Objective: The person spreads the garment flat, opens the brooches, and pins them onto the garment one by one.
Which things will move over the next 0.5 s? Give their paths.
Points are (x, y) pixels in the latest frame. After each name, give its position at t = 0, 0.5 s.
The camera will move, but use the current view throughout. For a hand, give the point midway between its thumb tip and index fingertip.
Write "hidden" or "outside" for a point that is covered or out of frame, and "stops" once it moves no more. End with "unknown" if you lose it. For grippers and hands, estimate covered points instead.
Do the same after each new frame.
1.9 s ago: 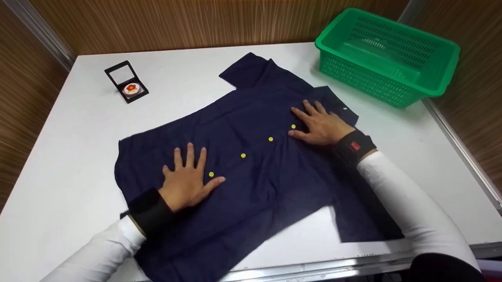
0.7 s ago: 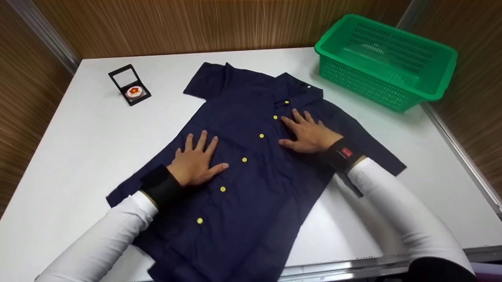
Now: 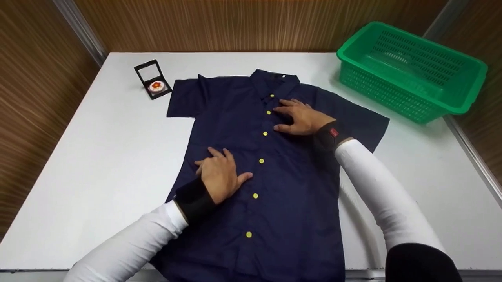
left hand: (242, 158) (210, 111)
right hand: (278, 117) (305, 117)

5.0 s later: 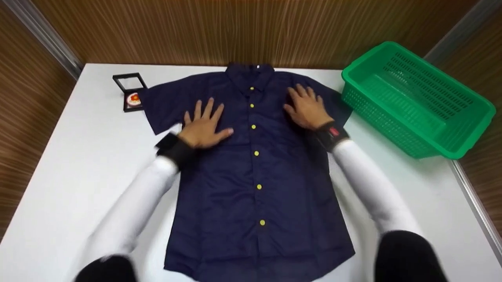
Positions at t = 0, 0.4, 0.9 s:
left hand: (233, 118) (240, 160) (286, 245)
right hand: (288, 98) (282, 134) (327, 109)

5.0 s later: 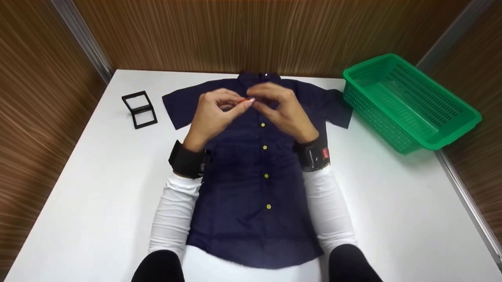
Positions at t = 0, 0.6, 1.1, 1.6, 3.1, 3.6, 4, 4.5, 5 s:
round white brooch with red flower: (246, 101) (247, 96) (245, 96) (244, 99) (243, 104) (240, 110) (238, 114) (236, 121) (235, 122)
left hand: (253, 100) (249, 96) (250, 95) (248, 96) (244, 100) (245, 113) (242, 117) (241, 124) (240, 126)
right hand: (254, 96) (255, 94) (254, 96) (252, 96) (249, 103) (244, 108) (242, 112) (241, 117) (241, 118)

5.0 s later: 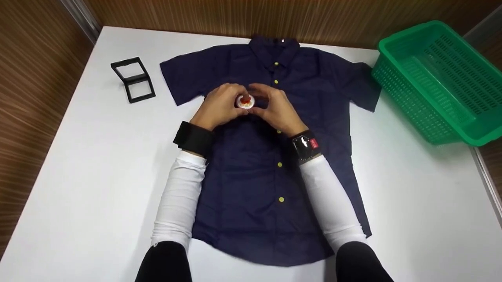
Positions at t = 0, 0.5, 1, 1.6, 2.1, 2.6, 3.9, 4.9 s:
right hand: (253, 96) (259, 100) (257, 113) (256, 114) (257, 110) (257, 99) (260, 109) (259, 110)

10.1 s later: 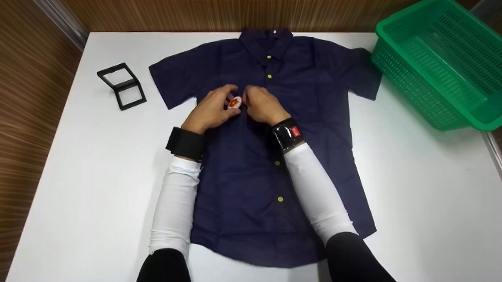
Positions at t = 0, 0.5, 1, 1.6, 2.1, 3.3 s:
right hand: (252, 101) (250, 100) (251, 101) (244, 106) (244, 109) (252, 102)

